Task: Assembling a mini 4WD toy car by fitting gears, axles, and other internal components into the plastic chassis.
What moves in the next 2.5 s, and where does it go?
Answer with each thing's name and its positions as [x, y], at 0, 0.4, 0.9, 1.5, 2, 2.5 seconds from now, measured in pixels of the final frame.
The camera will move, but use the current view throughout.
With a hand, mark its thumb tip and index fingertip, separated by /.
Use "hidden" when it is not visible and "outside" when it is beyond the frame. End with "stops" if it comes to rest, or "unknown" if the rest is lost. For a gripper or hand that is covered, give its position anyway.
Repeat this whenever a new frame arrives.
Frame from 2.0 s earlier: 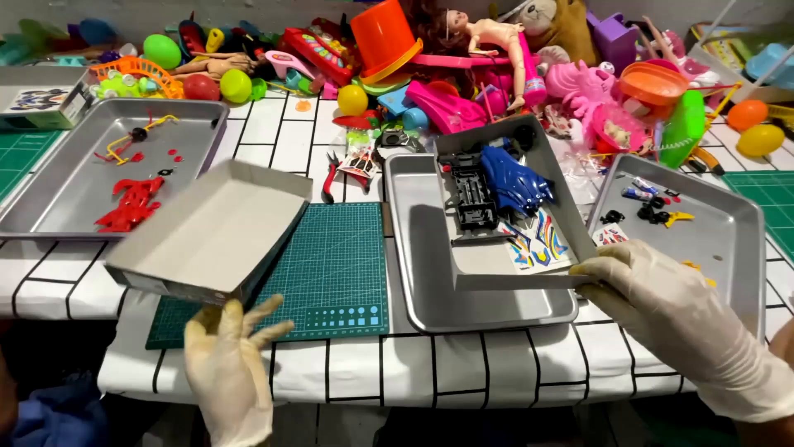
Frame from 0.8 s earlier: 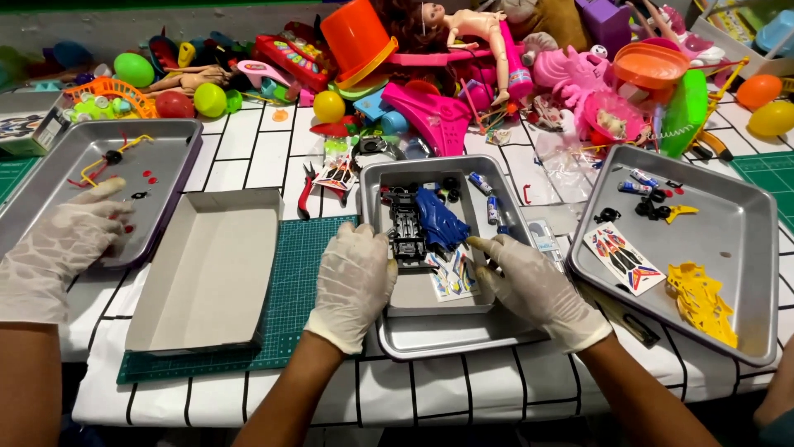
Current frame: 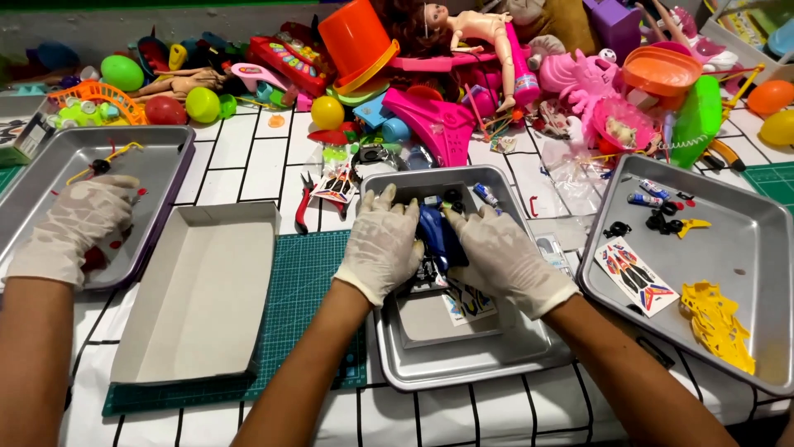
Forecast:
cardboard kit box with parts: [444, 267] [427, 248] stops
black toy car chassis: [426, 263] [425, 280] [425, 280] [425, 280] [431, 254] [403, 234]
blue car body shell: [435, 233] [449, 208] [435, 253] [435, 247] [452, 238] [451, 253]
left hand: [421, 241]/[416, 203] [404, 226]/[413, 205] [405, 251]/[394, 237] [405, 237]/[392, 237] [411, 227]/[399, 227] [383, 203]/[377, 201]
right hand: [455, 271]/[445, 209] [450, 245]/[460, 191] [428, 259]/[429, 229] [454, 242]/[443, 188] [446, 264]/[439, 178] [458, 273]/[445, 218]

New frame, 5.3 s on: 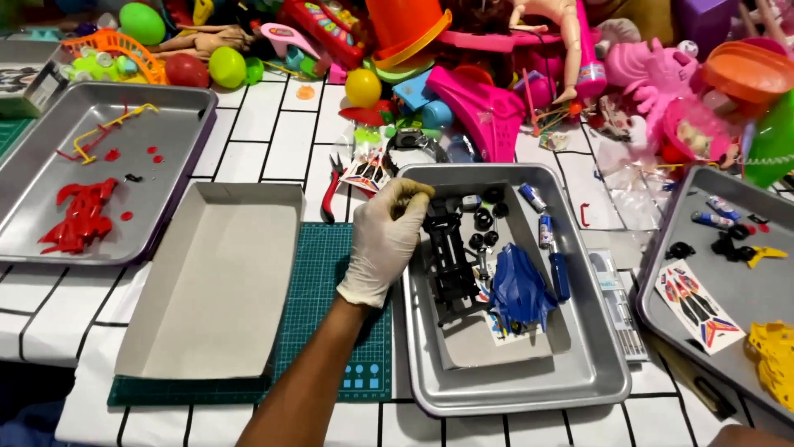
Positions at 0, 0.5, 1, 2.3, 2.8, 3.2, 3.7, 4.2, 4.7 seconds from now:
black toy car chassis: [449, 258] [449, 261] [446, 242] [450, 267] [446, 262] [452, 263] [451, 263] [454, 264] [492, 334]
left hand: [426, 195]/[431, 188] [419, 202]/[430, 196] [420, 201]/[433, 194] [423, 200]/[434, 194] [417, 201]/[430, 193] [425, 202]/[436, 191] [422, 201]/[433, 194] [420, 201]/[430, 193] [508, 258]/[518, 251]

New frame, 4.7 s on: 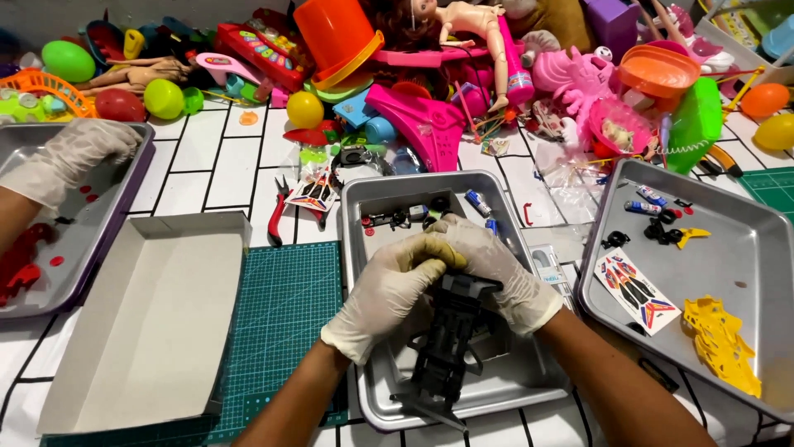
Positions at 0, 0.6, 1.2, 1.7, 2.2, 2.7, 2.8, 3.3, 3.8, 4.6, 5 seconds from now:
black toy car chassis: [447, 341] [409, 299] [387, 234] [373, 230] [381, 233] [383, 235] [381, 233] [383, 232] [380, 233] [390, 240] [380, 234]
blue car body shell: [462, 297] [462, 297] [462, 297] [462, 297] [462, 297] [462, 297] [462, 297] [466, 311] [468, 314] [442, 237] [439, 232]
left hand: [452, 264]/[461, 257] [394, 222]/[397, 206] [390, 219]/[392, 208] [371, 216]/[366, 206] [374, 222]/[368, 214] [380, 222]/[372, 213] [382, 221]/[373, 212] [381, 219]/[370, 212] [367, 214]/[366, 212] [378, 221]/[377, 216] [387, 224]/[376, 204]
right hand: [426, 256]/[421, 257] [422, 239]/[414, 222] [441, 227]/[439, 207] [443, 253]/[438, 248] [445, 249]/[435, 254] [437, 264]/[435, 259] [441, 263]/[437, 258] [446, 273]/[440, 270] [441, 299]/[435, 294] [465, 221]/[457, 209] [443, 251]/[440, 209]

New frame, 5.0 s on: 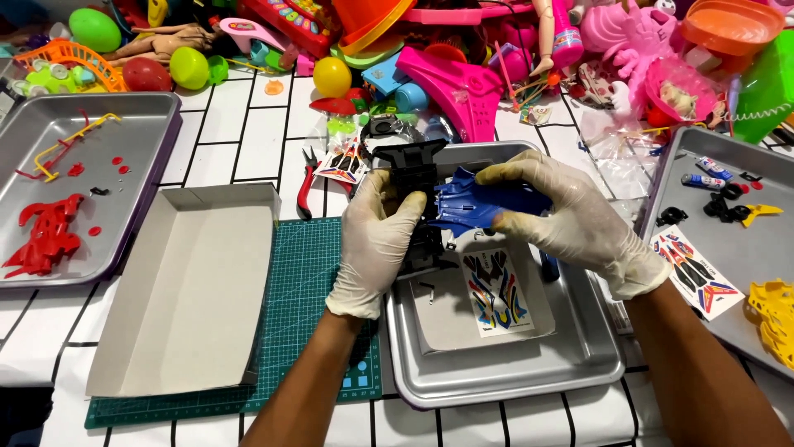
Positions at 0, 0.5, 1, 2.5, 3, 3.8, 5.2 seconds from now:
black toy car chassis: [416, 205] [412, 200] [416, 199] [424, 228] [400, 205] [359, 191] [347, 189]
blue car body shell: [488, 201] [485, 198] [482, 199] [473, 194] [491, 236] [490, 280] [488, 282]
left hand: [424, 194]/[412, 173] [415, 191]/[402, 168] [415, 191]/[405, 168] [449, 204]/[430, 181] [383, 180]/[376, 165] [337, 168]/[339, 156] [331, 171]/[323, 150]
right hand: [486, 223]/[483, 178] [476, 230]/[479, 181] [473, 229]/[478, 189] [490, 180]/[509, 139] [500, 220]/[487, 182] [472, 235]/[463, 217] [504, 314]/[485, 233]

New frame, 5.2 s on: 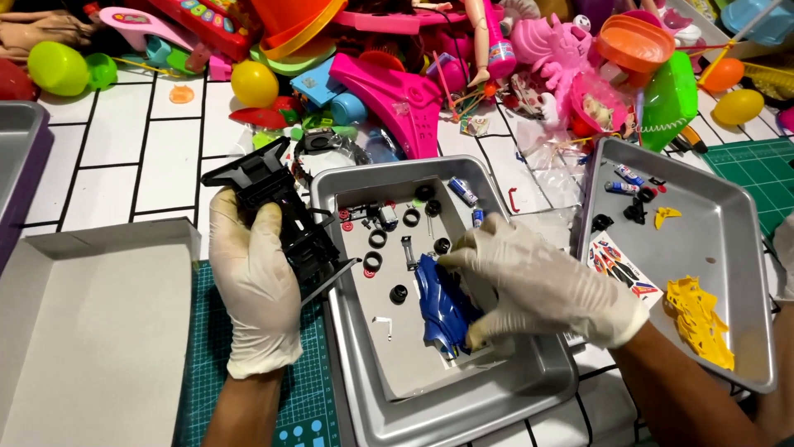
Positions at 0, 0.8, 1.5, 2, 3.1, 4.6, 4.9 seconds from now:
black toy car chassis: [285, 226] [294, 225] [299, 233] [290, 221] [317, 225] [315, 227] [336, 236]
blue car body shell: [444, 304] [449, 248] [452, 298] stops
metal axle with black wheel: hidden hidden hidden hidden hidden [451, 195] [449, 176]
small black plastic clip: [408, 252] [408, 252] [408, 252] [409, 274] [420, 298] stops
left hand: [264, 207]/[252, 182] [280, 212]/[260, 186] [282, 214]/[266, 195] [272, 203]/[265, 179] [288, 205]/[287, 185] [286, 202]/[289, 188] [310, 206]/[305, 185]
right hand: [465, 340]/[440, 257] [480, 262]/[457, 238] [506, 207]/[496, 190] [442, 292]/[429, 283] [420, 255]/[414, 241] [444, 204]/[437, 196] [446, 187]/[436, 168]

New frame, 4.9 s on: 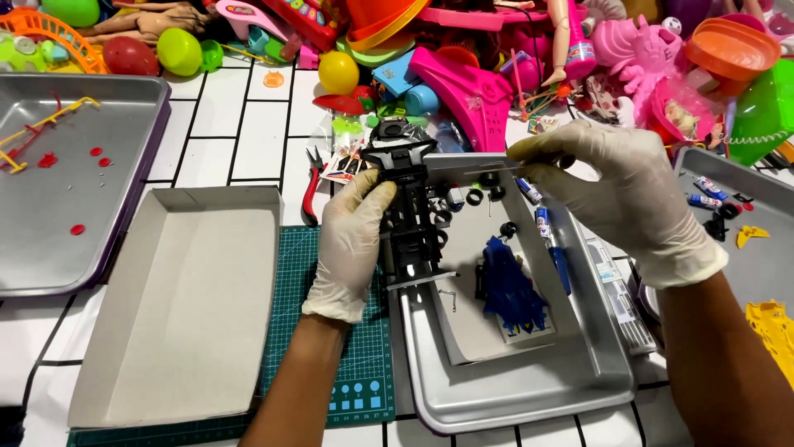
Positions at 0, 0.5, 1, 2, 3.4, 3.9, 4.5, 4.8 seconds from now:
black toy car chassis: [407, 216] [412, 224] [411, 227] [430, 225] [437, 222] [434, 226] stops
metal axle with black wheel: [527, 165] [500, 172] [500, 172] [462, 184] [455, 188] stops
left hand: [389, 184]/[382, 167] [395, 190]/[395, 178] [390, 191]/[386, 174] [417, 199]/[408, 175] [424, 201]/[418, 182] [423, 200]/[420, 184] [418, 202]/[420, 189] [413, 197]/[414, 187]
right hand: [522, 176]/[516, 156] [508, 171]/[495, 164] [511, 169]/[495, 163] [482, 185]/[487, 168] [482, 193]/[485, 176] [473, 193]/[486, 177] [471, 190]/[471, 181] [468, 187]/[468, 180]

